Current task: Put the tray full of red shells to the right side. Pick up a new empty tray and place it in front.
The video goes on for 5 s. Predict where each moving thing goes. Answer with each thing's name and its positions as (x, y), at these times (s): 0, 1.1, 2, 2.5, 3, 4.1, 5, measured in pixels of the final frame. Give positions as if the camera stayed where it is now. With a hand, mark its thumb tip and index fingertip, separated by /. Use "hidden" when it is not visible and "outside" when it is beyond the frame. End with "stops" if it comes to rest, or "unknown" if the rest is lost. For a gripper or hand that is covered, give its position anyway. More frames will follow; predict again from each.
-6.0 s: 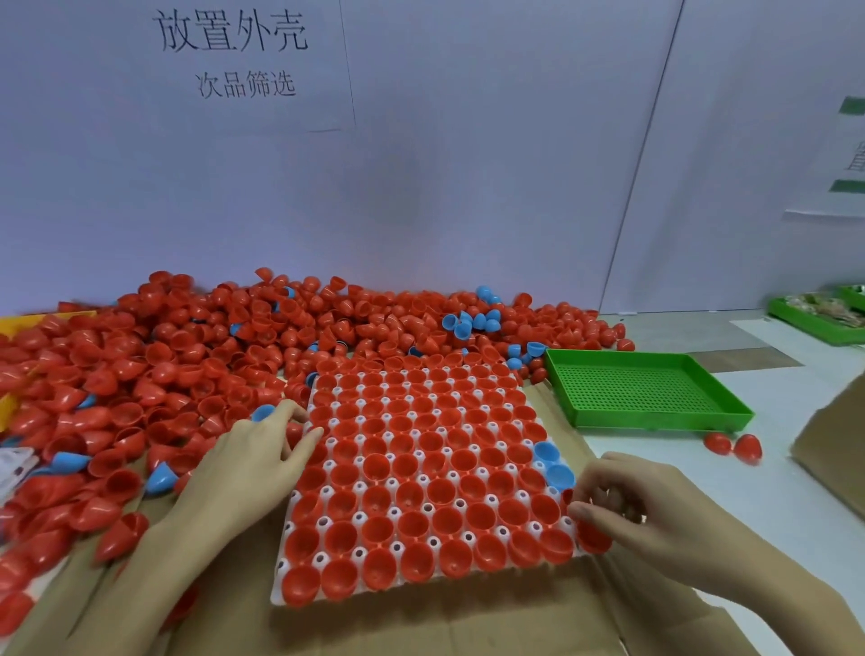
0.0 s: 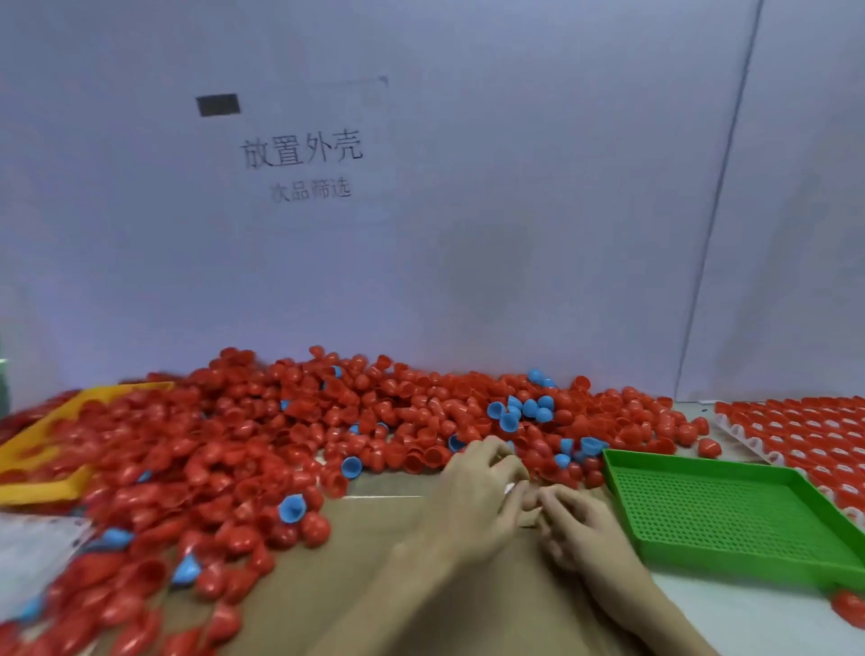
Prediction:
empty white perforated tray: (34, 557) outside hidden hidden (420, 642) (416, 609) (423, 605)
left hand: (519, 486)/(520, 483) (54, 547)/(7, 545) unknown
right hand: (469, 455)/(454, 477) (530, 501)/(515, 524) (532, 504)/(515, 526) unknown

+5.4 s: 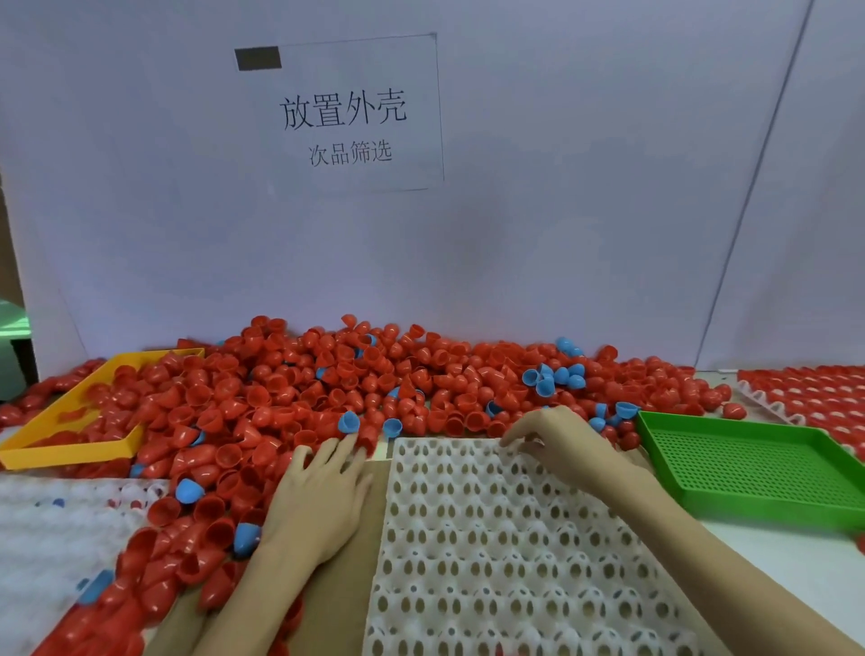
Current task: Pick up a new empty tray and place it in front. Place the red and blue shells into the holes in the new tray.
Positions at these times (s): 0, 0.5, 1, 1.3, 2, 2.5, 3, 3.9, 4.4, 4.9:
red plastic shell: hidden hidden hidden hidden (469, 453) (488, 486) (485, 476) (469, 466) (469, 483) (395, 446)
left hand: (366, 474)/(362, 452) (355, 461)/(358, 461) (388, 380)/(384, 368) (430, 395)/(422, 373) (467, 475)/(467, 433) (486, 501)/(481, 454) (471, 479)/(469, 444) (462, 468)/(471, 491) (466, 461)/(448, 446) (376, 440)/(390, 439)
right hand: (526, 444)/(501, 437) (554, 428)/(512, 429) (556, 466)/(527, 477) (557, 468)/(528, 481) (550, 463)/(526, 435) (503, 496)/(490, 469) (510, 457)/(489, 471) (496, 471)/(483, 423) (478, 493)/(484, 487) (501, 475)/(494, 463)

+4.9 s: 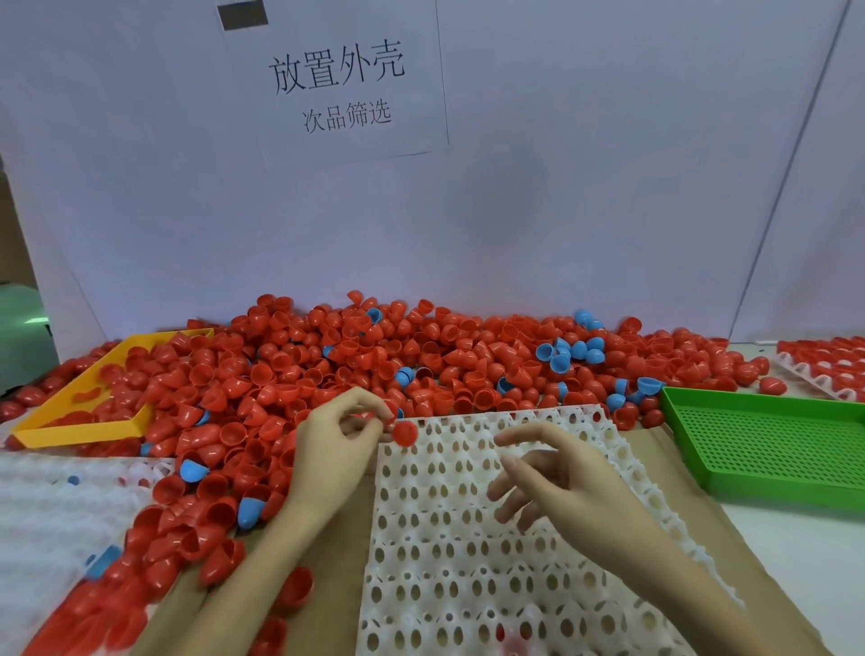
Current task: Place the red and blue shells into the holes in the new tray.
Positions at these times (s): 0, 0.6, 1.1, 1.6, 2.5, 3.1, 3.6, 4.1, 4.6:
red plastic shell: (399, 425) (396, 430) (400, 437) (399, 425) (398, 405) (398, 428) (398, 430) (398, 430) (396, 409)
left hand: (378, 419)/(390, 419) (394, 419)/(402, 408) (409, 441)/(410, 417) (407, 446)/(410, 419) (399, 411)/(392, 368) (374, 441)/(404, 410) (341, 412)/(347, 397) (344, 414)/(337, 360) (407, 423)/(396, 361)
right hand: (505, 456)/(498, 443) (517, 454)/(499, 450) (589, 433)/(573, 434) (570, 449)/(555, 439) (577, 450)/(561, 443) (576, 450)/(561, 444) (576, 451)/(560, 443) (577, 453)/(561, 443) (574, 443)/(557, 435)

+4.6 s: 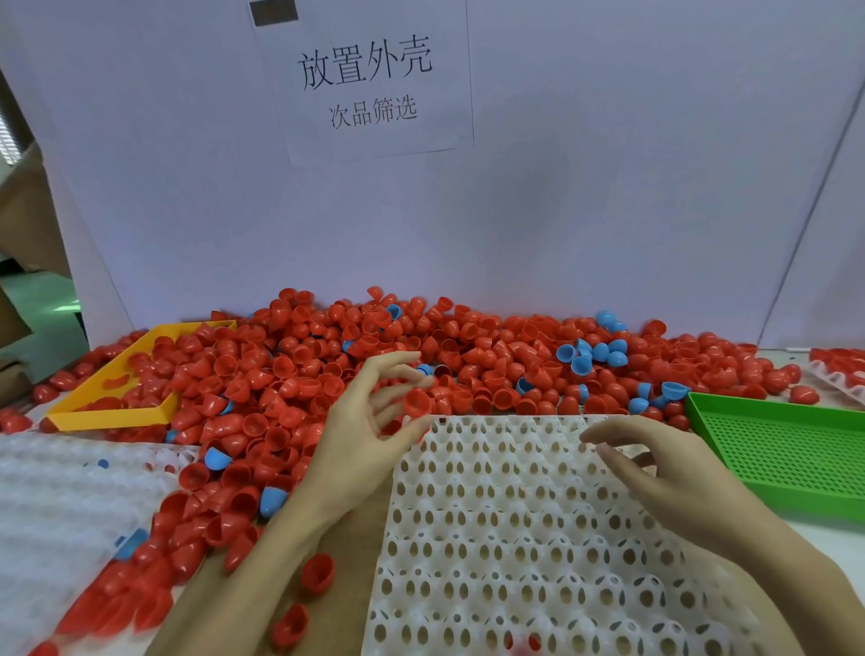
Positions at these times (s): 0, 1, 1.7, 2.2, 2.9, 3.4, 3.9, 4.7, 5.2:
red plastic shell: (418, 406) (417, 427) stops
red plastic shell: hidden (437, 388) (531, 445) (525, 447) (505, 446) (476, 430) (358, 398) hidden hidden
left hand: (429, 420)/(419, 358) (421, 411)/(435, 390) (520, 479)/(527, 439) (340, 370)/(295, 345) (504, 461)/(486, 425) (472, 431)/(466, 419) (368, 392)/(366, 378) (428, 395)/(424, 391) (498, 483)/(484, 456)
right hand: (597, 447)/(580, 438) (566, 460)/(545, 438) (534, 463)/(529, 430) (546, 449)/(533, 425) (521, 471)/(519, 446) (521, 473)/(522, 448) (535, 465)/(521, 461) (540, 461)/(524, 465) (517, 471)/(510, 450)

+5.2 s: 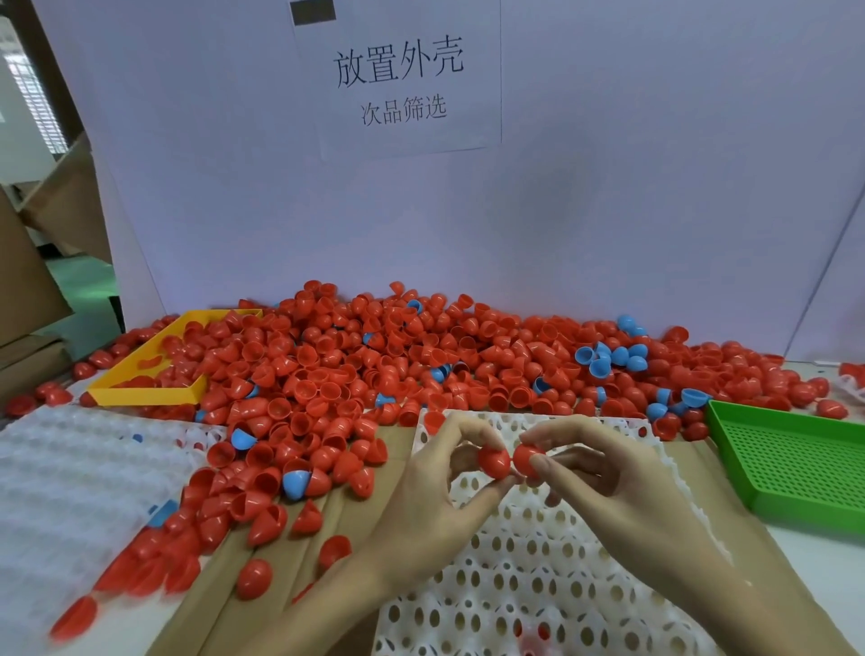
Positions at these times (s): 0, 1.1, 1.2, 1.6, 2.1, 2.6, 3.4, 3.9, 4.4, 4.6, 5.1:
red plastic shell: (511, 463) (515, 464) (511, 464) (513, 487) (456, 418) stops
red plastic shell: hidden hidden hidden hidden hidden hidden hidden (549, 389) (557, 433) (562, 418) (559, 426)
red plastic shell: hidden hidden hidden hidden hidden hidden hidden (538, 417) (553, 474) (535, 490) (535, 490)
red plastic shell: hidden hidden hidden hidden hidden hidden hidden (536, 381) (537, 437) (520, 424) hidden
left hand: (513, 476)/(500, 448) (508, 462)/(513, 459) (515, 469)/(512, 457) (538, 521)/(513, 473) (518, 506)/(507, 514) (523, 509)/(509, 519) (529, 386)/(534, 380) (543, 394)/(552, 372) (547, 450)/(550, 420) (528, 429)/(525, 400) (396, 354)/(365, 312)
right hand: (533, 464)/(527, 444) (533, 468)/(518, 437) (533, 474)/(515, 449) (525, 491)/(518, 474) (466, 403)/(455, 401) (509, 407)/(500, 410) (573, 442)/(561, 458) (576, 428)/(567, 411) (557, 437)/(545, 427) (572, 423)/(550, 420) (565, 428)/(544, 426)

